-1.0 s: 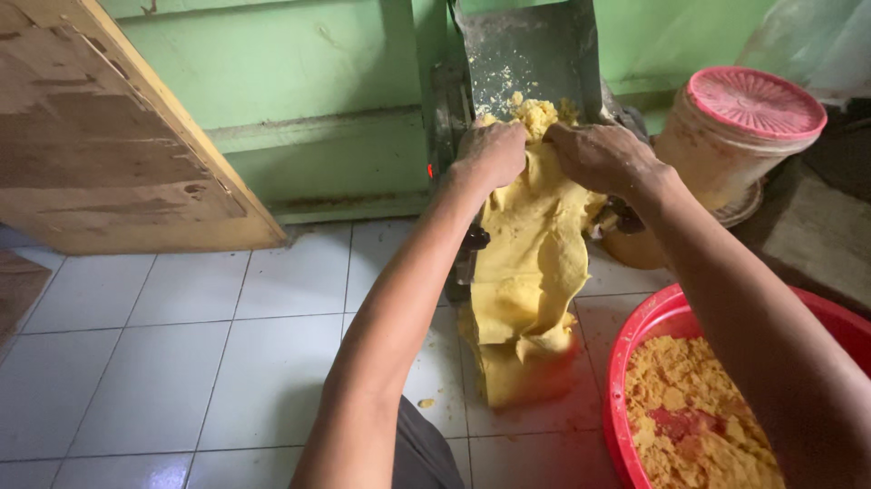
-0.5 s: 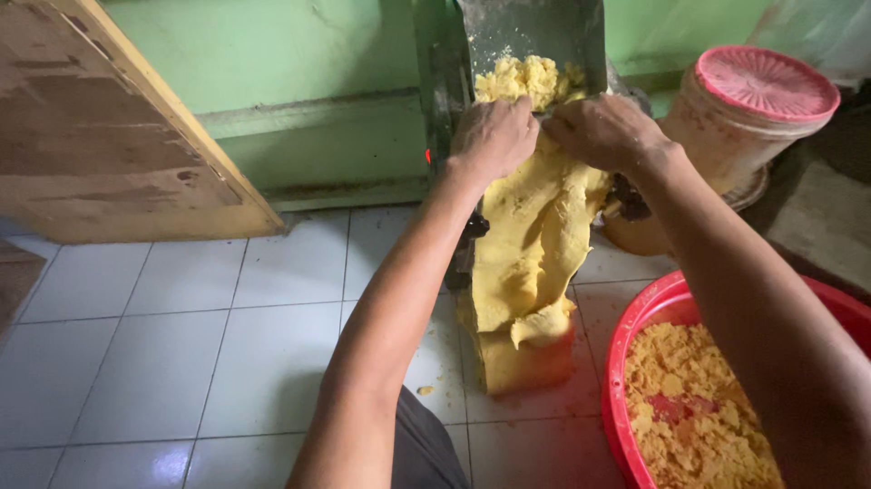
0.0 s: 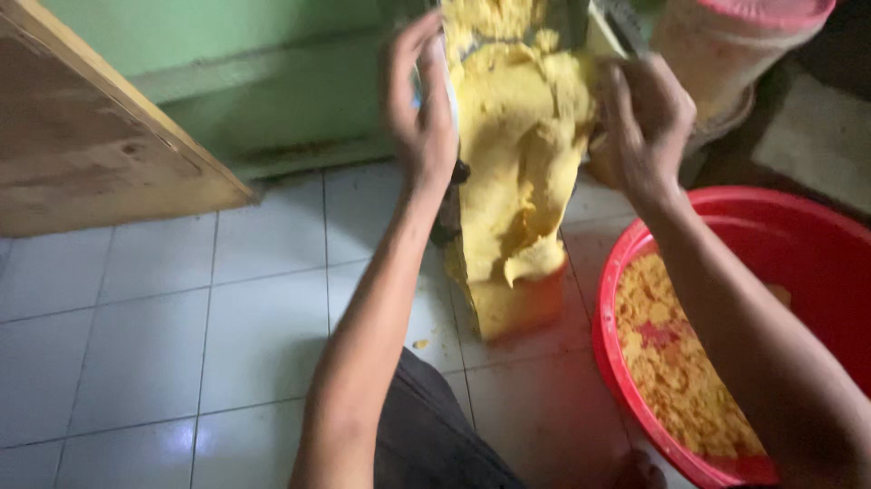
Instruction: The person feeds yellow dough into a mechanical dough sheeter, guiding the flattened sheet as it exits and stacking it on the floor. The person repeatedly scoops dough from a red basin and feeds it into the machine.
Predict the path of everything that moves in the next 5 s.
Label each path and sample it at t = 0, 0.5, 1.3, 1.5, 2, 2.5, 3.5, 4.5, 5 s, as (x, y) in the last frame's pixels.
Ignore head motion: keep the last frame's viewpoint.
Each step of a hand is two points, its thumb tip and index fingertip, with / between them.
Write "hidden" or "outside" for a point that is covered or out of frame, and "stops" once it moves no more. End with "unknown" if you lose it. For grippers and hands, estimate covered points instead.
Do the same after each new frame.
flattened yellow dough sheet: (514, 156) (520, 159) (520, 150) (521, 137) (529, 128) (522, 138) (532, 170) (516, 195) (512, 189)
left hand: (438, 69)/(441, 45) (496, 275)/(482, 259) (494, 225)/(486, 205) (479, 197)/(474, 185) (500, 173)/(487, 164) (457, 290)/(447, 285) (459, 262)/(461, 259) (507, 318)/(487, 285) (546, 297)/(548, 278)
right hand: (615, 79)/(608, 82) (541, 223)/(534, 202) (555, 187)/(571, 147) (578, 174)/(591, 138) (576, 196)/(580, 164) (571, 268)/(569, 253) (544, 231)/(545, 230) (580, 231)/(603, 205) (586, 56)/(587, 34)

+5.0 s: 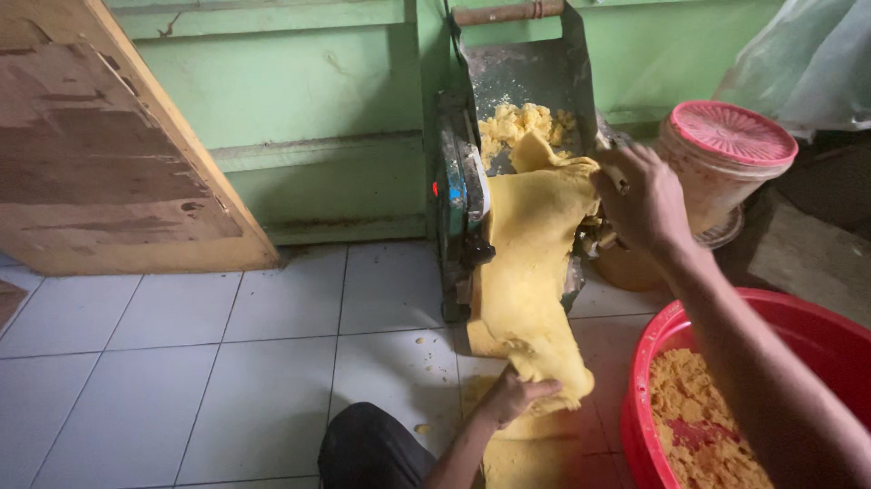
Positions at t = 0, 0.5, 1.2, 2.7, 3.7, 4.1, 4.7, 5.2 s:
flattened yellow dough sheet: (528, 278) (527, 289) (531, 297) (523, 284) (520, 294) (535, 309) (548, 311) (546, 306)
small pile of yellow dough crumbs: (521, 126) (521, 126) (516, 161) hidden hidden hidden hidden hidden
handful of crumbly yellow dough: hidden hidden hidden hidden (706, 483) (798, 466) (550, 110) (529, 129)
left hand: (557, 388)/(559, 369) (522, 367)/(520, 348) (515, 385)/(517, 372) (511, 408)/(514, 402) (501, 411)/(504, 400) (519, 421)/(522, 422) (531, 448)/(530, 441) (527, 404)/(531, 394)
right hand: (596, 176)/(597, 160) (574, 157)/(569, 150) (488, 148)/(483, 145) (690, 240)/(686, 228) outside/(700, 453) (771, 470)/(760, 446) (523, 120)/(540, 84) (565, 161)/(562, 141)

